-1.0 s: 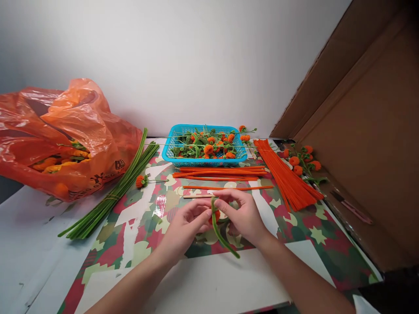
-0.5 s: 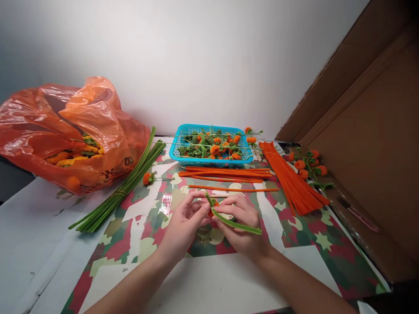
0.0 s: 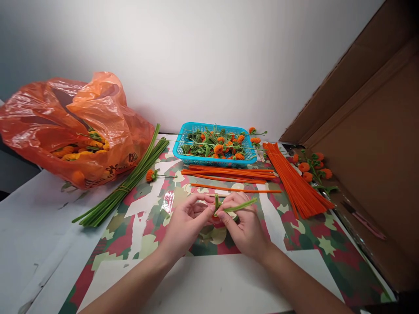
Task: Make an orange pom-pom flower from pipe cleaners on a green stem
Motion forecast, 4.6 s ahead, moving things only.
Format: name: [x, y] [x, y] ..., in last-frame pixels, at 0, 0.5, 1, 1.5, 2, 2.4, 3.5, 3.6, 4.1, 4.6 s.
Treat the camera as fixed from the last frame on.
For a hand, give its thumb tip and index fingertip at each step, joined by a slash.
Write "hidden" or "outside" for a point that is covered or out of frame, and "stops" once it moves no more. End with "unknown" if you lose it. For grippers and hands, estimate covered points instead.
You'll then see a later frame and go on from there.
orange pom-pom flower with green pipe cleaner stem: [217, 211] [216, 211] [217, 208] [216, 207] [216, 201] stops
left hand: [219, 205]/[213, 203] [217, 203]/[213, 203] [216, 203]/[214, 204] [217, 205]/[216, 204] [216, 200]/[214, 204] [215, 203]/[214, 206] [210, 197]/[210, 202] [210, 194]/[211, 199] [214, 197]/[212, 201] [215, 198]/[213, 202]
right hand: [220, 210]/[218, 219] [221, 210]/[216, 216] [218, 209]/[222, 213] [225, 208]/[219, 214] [227, 208]/[215, 212] [218, 204]/[218, 207] [220, 203]/[219, 209] [220, 203]/[219, 203] [218, 206]/[215, 206] [219, 203]/[214, 206]

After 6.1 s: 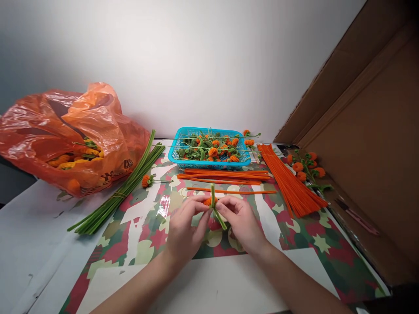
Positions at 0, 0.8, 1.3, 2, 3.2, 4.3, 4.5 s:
orange pom-pom flower with green pipe cleaner stem: [211, 203] [210, 205] [210, 206] [210, 212] [210, 216] [212, 211] [212, 213]
right hand: [217, 201]/[216, 210] [218, 216]/[213, 216] [220, 215]/[217, 219] [216, 226]/[212, 232] [221, 222]/[214, 227] [213, 214]/[214, 219] [217, 212]/[214, 216]

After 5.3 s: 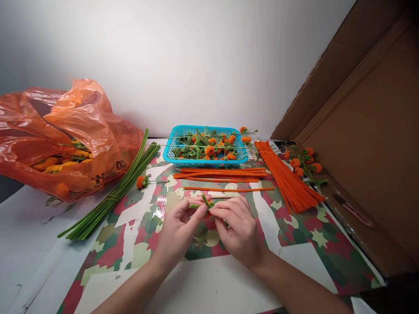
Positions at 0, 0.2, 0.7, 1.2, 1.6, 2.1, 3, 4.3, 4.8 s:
orange pom-pom flower with green pipe cleaner stem: [209, 208] [209, 209] [210, 214] [209, 219] [207, 219] [208, 212] [205, 205] [206, 205] [209, 206]
left hand: [207, 205]/[207, 209] [206, 207]/[205, 211] [210, 207]/[205, 214] [209, 209]/[204, 216] [210, 204]/[207, 215] [202, 212]/[205, 220] [203, 204]/[203, 208] [210, 210]/[203, 207] [205, 213]/[209, 209]
right hand: [219, 211]/[209, 215] [218, 212]/[208, 215] [220, 214]/[213, 222] [223, 218]/[218, 230] [221, 218]/[215, 230] [210, 215]/[223, 223] [211, 212]/[205, 213] [213, 206]/[212, 209] [219, 207]/[218, 214]

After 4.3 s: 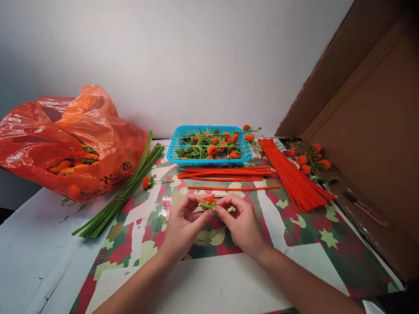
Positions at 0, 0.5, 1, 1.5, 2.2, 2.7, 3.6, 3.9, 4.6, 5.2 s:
orange pom-pom flower with green pipe cleaner stem: [209, 204] [213, 205] [211, 206] [213, 207] [214, 205] [213, 207] [212, 206] [214, 221] [214, 216] [217, 217]
left hand: [213, 210]/[206, 206] [209, 212]/[212, 208] [206, 204]/[208, 210] [209, 211]/[213, 214] [210, 209]/[212, 209] [211, 210]/[214, 213] [214, 209]/[217, 199] [218, 220]/[219, 214] [215, 217]/[212, 213] [217, 216]/[214, 217]
right hand: [216, 206]/[215, 209] [222, 206]/[221, 214] [224, 208]/[221, 216] [222, 208]/[219, 216] [222, 207]/[220, 214] [218, 207]/[217, 213] [217, 209]/[215, 195] [214, 220]/[207, 199] [214, 211]/[214, 211] [217, 207]/[216, 213]

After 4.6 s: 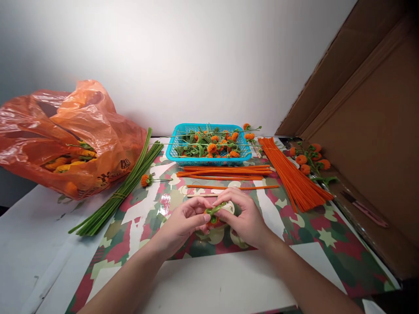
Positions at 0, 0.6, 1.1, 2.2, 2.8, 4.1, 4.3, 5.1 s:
orange pom-pom flower with green pipe cleaner stem: [213, 215] [216, 216] [215, 210] [218, 219] [212, 235] [210, 244] [215, 228] [210, 237]
left hand: [215, 216]/[211, 212] [216, 215]/[214, 216] [214, 212]/[215, 214] [213, 219]/[217, 226] [219, 225]/[210, 230] [217, 239]/[212, 243] [211, 232]/[211, 238] [220, 228]/[211, 233]
right hand: [213, 210]/[213, 210] [217, 206]/[215, 212] [216, 204]/[216, 211] [216, 211]/[224, 217] [220, 219]/[217, 216] [221, 220]/[239, 228] [217, 220]/[232, 229] [223, 217]/[224, 227]

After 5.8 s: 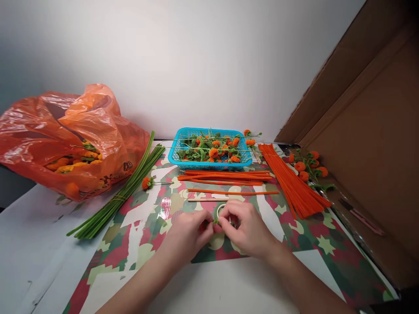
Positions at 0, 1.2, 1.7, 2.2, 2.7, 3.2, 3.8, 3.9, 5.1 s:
orange pom-pom flower with green pipe cleaner stem: [215, 229] [216, 220] [213, 214] [213, 211] [199, 199] [205, 209] [213, 213] [213, 214] [212, 226]
left hand: [211, 225]/[212, 232] [218, 224]/[219, 210] [212, 219]/[214, 206] [212, 216]/[214, 202] [199, 199]/[196, 194] [206, 212]/[206, 200] [214, 214]/[217, 216] [213, 213]/[216, 217] [217, 217]/[204, 219]
right hand: [222, 219]/[225, 229] [231, 210]/[237, 223] [215, 218]/[215, 210] [217, 217]/[215, 210] [207, 241]/[206, 230] [215, 215]/[216, 221] [216, 214]/[214, 218] [216, 214]/[214, 216] [216, 220]/[219, 226]

